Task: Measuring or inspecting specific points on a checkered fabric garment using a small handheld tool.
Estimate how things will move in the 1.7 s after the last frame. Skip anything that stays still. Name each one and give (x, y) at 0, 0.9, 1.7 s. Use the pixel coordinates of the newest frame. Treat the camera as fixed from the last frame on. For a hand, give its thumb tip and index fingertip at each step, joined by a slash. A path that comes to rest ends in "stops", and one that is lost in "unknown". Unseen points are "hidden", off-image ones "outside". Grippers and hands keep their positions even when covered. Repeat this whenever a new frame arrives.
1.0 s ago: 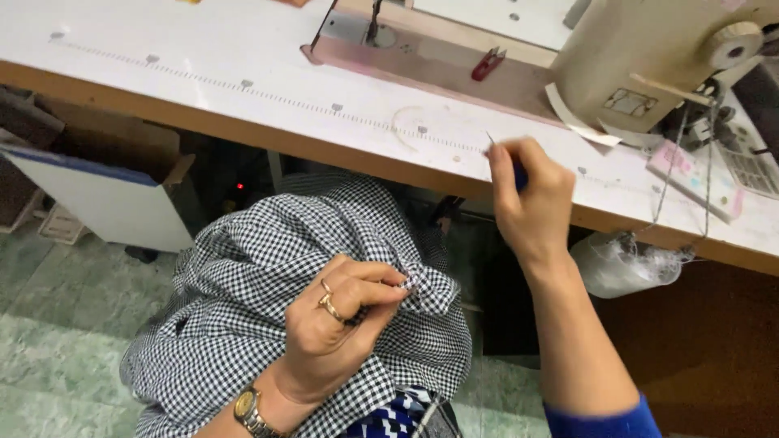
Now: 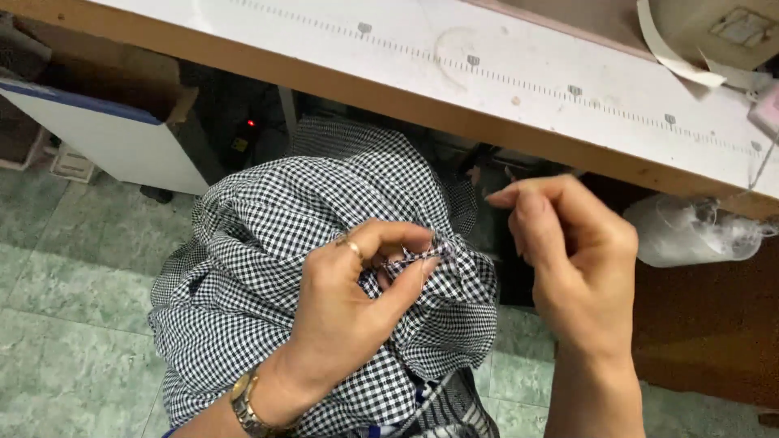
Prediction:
blue-handled seam ripper: (526, 201) (509, 313) (506, 314)
left hand: (433, 264)/(432, 239) (433, 270)/(444, 269) (430, 266)/(440, 266)
right hand: (526, 192)/(498, 207) (476, 288)/(460, 267) (471, 287)/(456, 263)

